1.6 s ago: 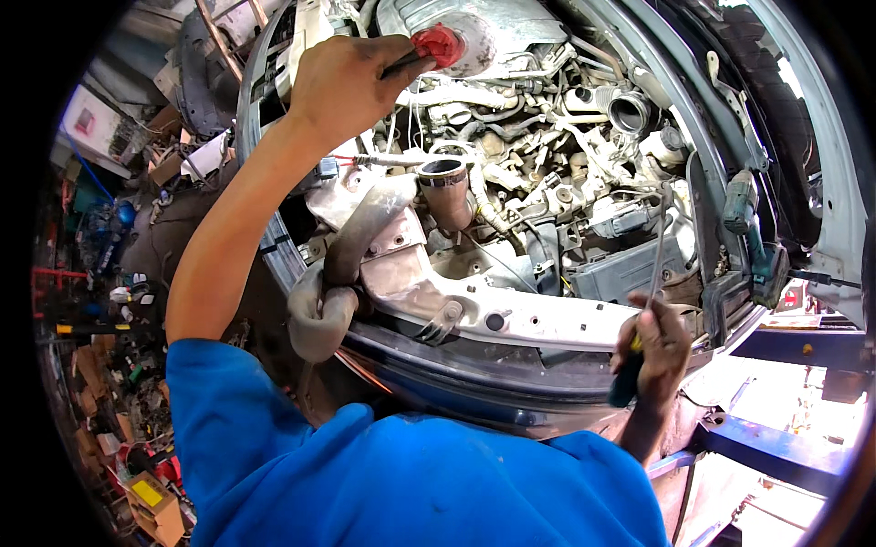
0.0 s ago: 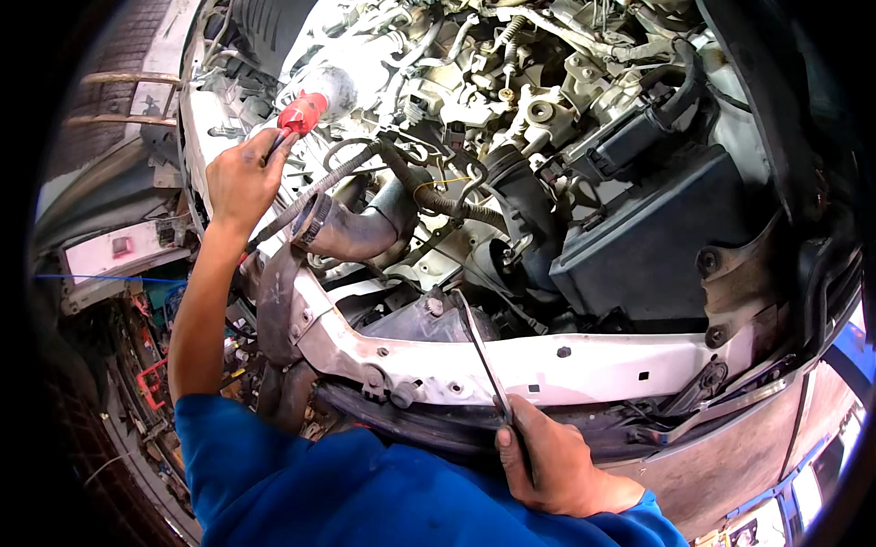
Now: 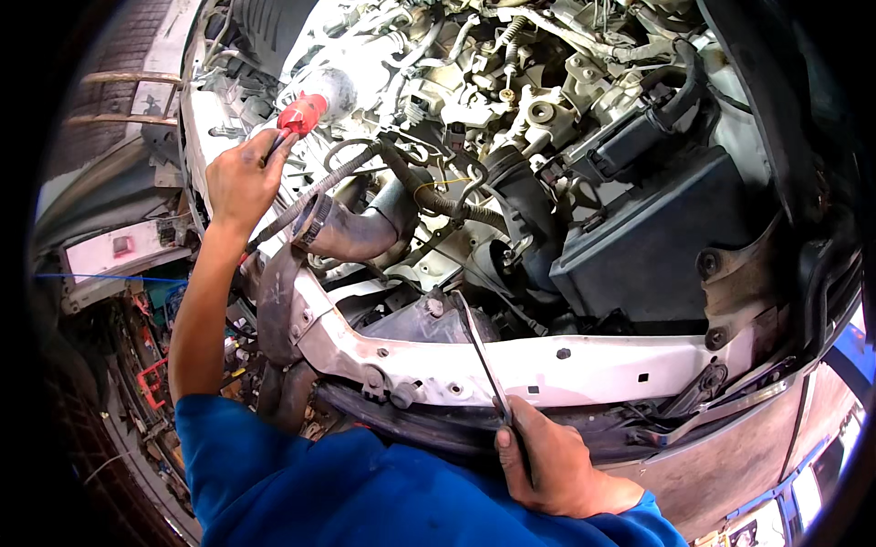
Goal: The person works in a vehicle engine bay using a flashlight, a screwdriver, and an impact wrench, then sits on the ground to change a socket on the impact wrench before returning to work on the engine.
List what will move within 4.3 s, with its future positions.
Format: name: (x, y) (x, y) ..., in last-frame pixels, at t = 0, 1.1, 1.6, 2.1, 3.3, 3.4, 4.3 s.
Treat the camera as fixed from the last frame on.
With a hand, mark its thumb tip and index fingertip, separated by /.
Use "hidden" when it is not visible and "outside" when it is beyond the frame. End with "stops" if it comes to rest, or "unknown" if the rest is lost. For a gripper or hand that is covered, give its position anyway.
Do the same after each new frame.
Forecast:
work light with red socket: (309, 108) (249, 96) (369, 36) (360, 32) (318, 39) (314, 39) (172, 151)
long green-handled screwdriver: (502, 401) (519, 403) (494, 423) (483, 427) (501, 419) (500, 418) (536, 401)
left hand: (290, 139)/(278, 139) (230, 130)/(210, 138) (343, 69)/(320, 69) (335, 61)/(312, 59) (289, 85)/(263, 96) (289, 80)/(262, 95) (162, 178)/(155, 181)
right hand: (499, 437)/(505, 396) (511, 435)/(520, 394) (500, 460)/(500, 417) (496, 465)/(497, 418) (504, 460)/(512, 413) (507, 458)/(510, 413) (529, 418)/(522, 392)

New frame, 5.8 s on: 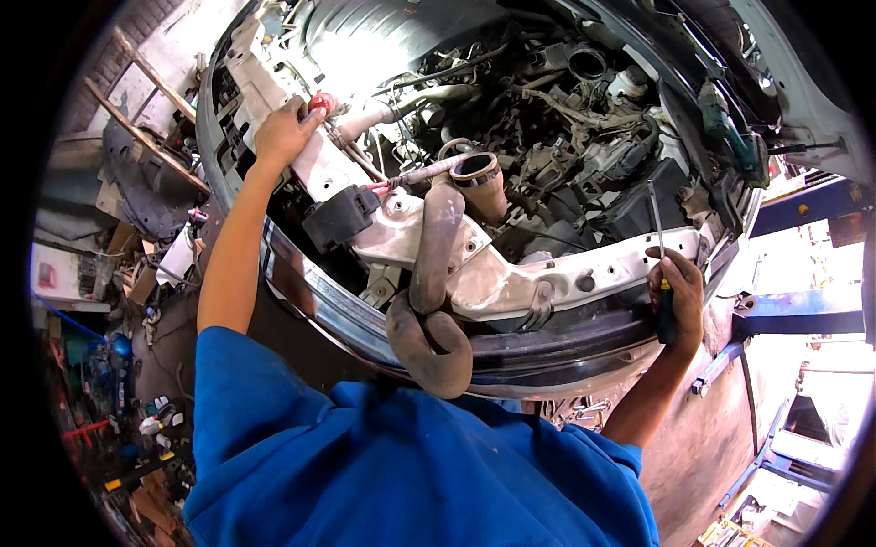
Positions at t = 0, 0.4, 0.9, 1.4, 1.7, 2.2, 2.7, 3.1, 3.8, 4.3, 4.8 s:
work light with red socket: (323, 103) (325, 103) (324, 103) (324, 104) (319, 105) (318, 106) (297, 109) (303, 109) (315, 106) (315, 105) (289, 114)
long green-handled screwdriver: (662, 264) (666, 264) (679, 263) (681, 265) (678, 264) (699, 299) (679, 330) (671, 320) (706, 291) (708, 290) (709, 310)
left hand: (317, 111)/(301, 108) (321, 109)/(303, 114) (324, 109)/(307, 114) (324, 109)/(307, 112) (314, 111)/(299, 114) (304, 115)/(281, 119) (282, 118)/(263, 127) (289, 118)/(270, 128) (299, 119)/(280, 125) (298, 117)/(281, 124) (249, 142)/(275, 121)
right hand: (666, 258)/(652, 254) (670, 256)/(656, 252) (685, 255)/(670, 248) (688, 257)/(672, 247) (684, 254)/(667, 245) (723, 292)/(709, 269) (739, 318)/(725, 314) (735, 309)/(721, 297) (730, 276)/(711, 276) (729, 274)/(711, 280) (716, 302)/(723, 294)

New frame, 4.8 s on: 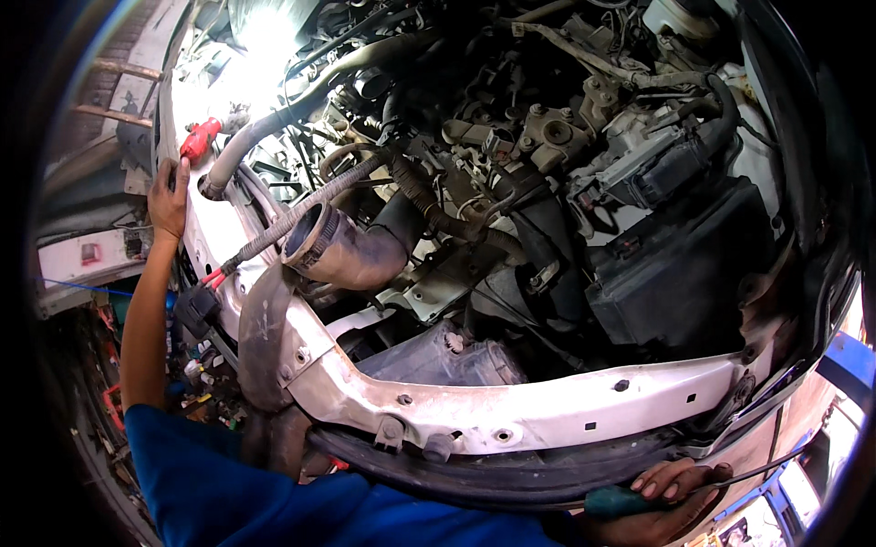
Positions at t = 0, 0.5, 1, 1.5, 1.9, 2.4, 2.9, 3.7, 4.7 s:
work light with red socket: (204, 134) (206, 129) (207, 131) (212, 133) (182, 101) (246, 93) (285, 76) (293, 81) (197, 116)
long green-handled screwdriver: (684, 491) (681, 495) (686, 493) (683, 479) (703, 450) (692, 452) (697, 460) (685, 486) (684, 481)
left hand: (175, 178)/(186, 154) (187, 163)/(177, 165) (188, 163)/(178, 167) (195, 161)/(187, 163) (165, 105)/(178, 121) (210, 137)/(222, 145) (255, 114)/(248, 123) (272, 118)/(255, 139) (185, 152)/(181, 170)
right hand: (698, 491)/(725, 472) (709, 500)/(715, 469) (733, 486)/(709, 470) (722, 472)/(720, 436) (728, 454)/(735, 417) (729, 457)/(734, 419) (726, 466)/(730, 428) (716, 487)/(721, 447) (716, 481)/(718, 442)

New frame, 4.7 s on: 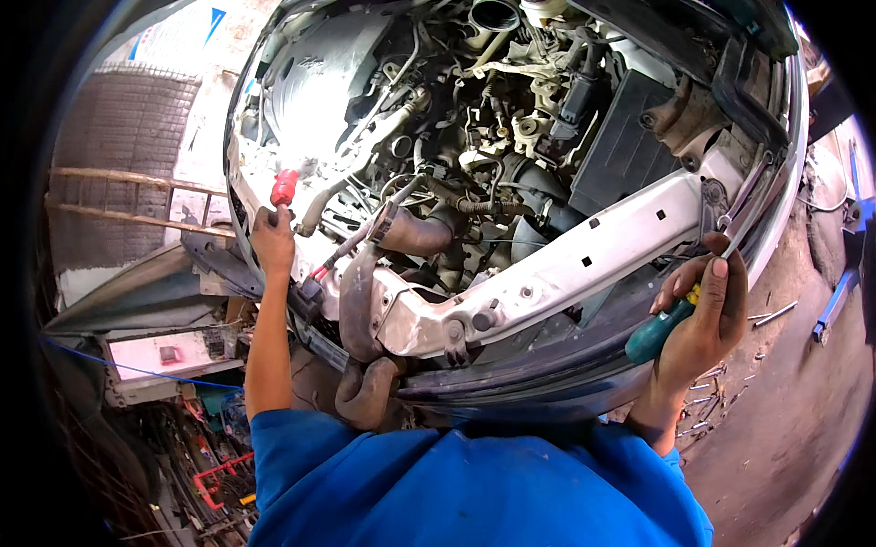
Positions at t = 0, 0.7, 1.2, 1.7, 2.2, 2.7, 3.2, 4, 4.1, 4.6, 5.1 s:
work light with red socket: (286, 183) (307, 183) (461, 166) (473, 178) stops
long green-handled screwdriver: (702, 284) (700, 276) (700, 271) (673, 260) (680, 261) (697, 267) (689, 260) hidden hidden hidden hidden
left hand: (282, 206)/(280, 221) (297, 202)/(292, 216) (463, 171)/(447, 176) (461, 208)/(452, 203) (456, 180)/(432, 184) (419, 168)/(420, 172) (435, 168)/(440, 172) (429, 174)/(434, 180) (426, 176)/(425, 180) (418, 177)/(412, 172) (410, 182)/(409, 171)
right hand: (728, 264)/(710, 236) (726, 252)/(707, 227) (719, 251)/(701, 230) (668, 274)/(652, 251) (676, 276)/(659, 250) (697, 267)/(672, 261) (698, 257)/(686, 243) (768, 304)/(735, 277) (767, 302)/(733, 279) (750, 326)/(726, 288) (742, 298)/(721, 287)

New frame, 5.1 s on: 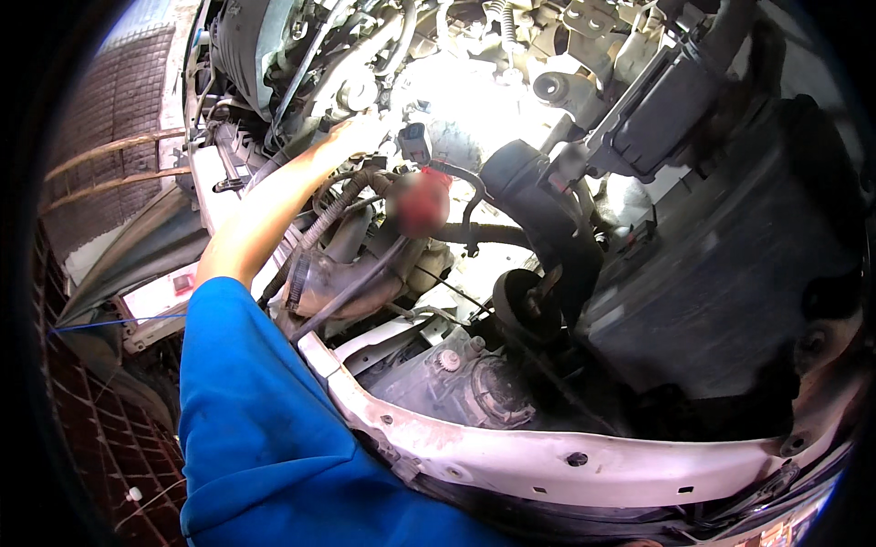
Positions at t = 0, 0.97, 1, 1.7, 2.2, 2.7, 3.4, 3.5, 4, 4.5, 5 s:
long green-handled screwdriver: hidden hidden hidden outside outside (153, 276) (236, 252) (229, 240) (316, 424) hidden hidden
left hand: (384, 133)/(386, 115) (358, 136)/(377, 112) (356, 139)/(372, 116) (329, 137)/(330, 128) outside (165, 313)/(182, 286) (244, 257)/(246, 260) (235, 250)/(239, 251) (301, 463)/(292, 394) (759, 535)/(818, 468) unknown

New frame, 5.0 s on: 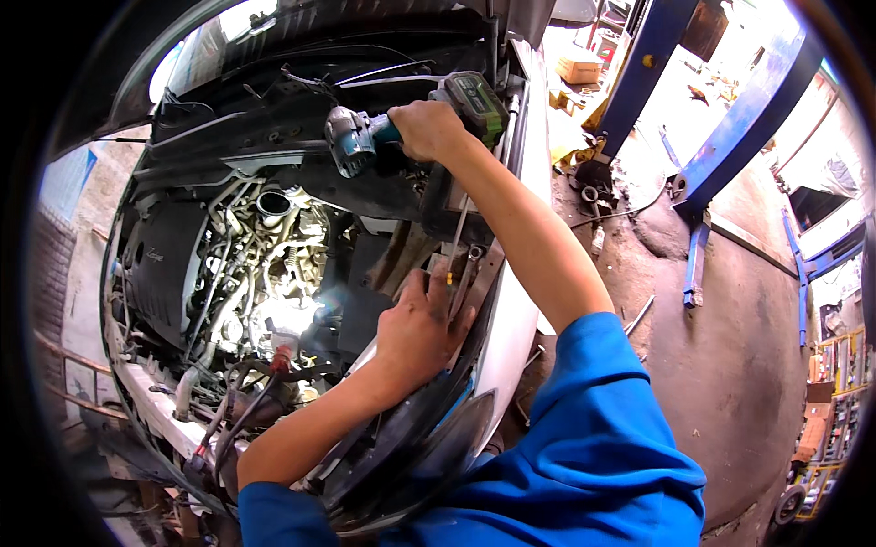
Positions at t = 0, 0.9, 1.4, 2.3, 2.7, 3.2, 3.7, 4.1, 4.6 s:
long green-handled screwdriver: (450, 273) (439, 278) (447, 267) (453, 239) (450, 219) (452, 220) (453, 221) (454, 222) (410, 278)
long metal socket extension bar: (509, 130) (509, 130) (509, 130) (536, 137) (526, 147) (536, 141) (555, 132) (565, 145) (449, 246)
left hand: (469, 313)/(440, 262) (438, 321)/(399, 288) (460, 318)/(432, 283) (470, 283)/(442, 256) (482, 260)/(452, 222) (493, 230)/(489, 213) (484, 235)/(479, 215) (471, 220)/(463, 195) (496, 252)/(503, 260)
right hand: (410, 139)/(404, 129) (415, 126)/(405, 97) (525, 131)/(535, 124) (534, 98)/(528, 86) (517, 101)/(511, 85) (533, 83)/(531, 86) (576, 82)/(579, 75) (643, 37)/(629, 38) (507, 51)/(488, 56)

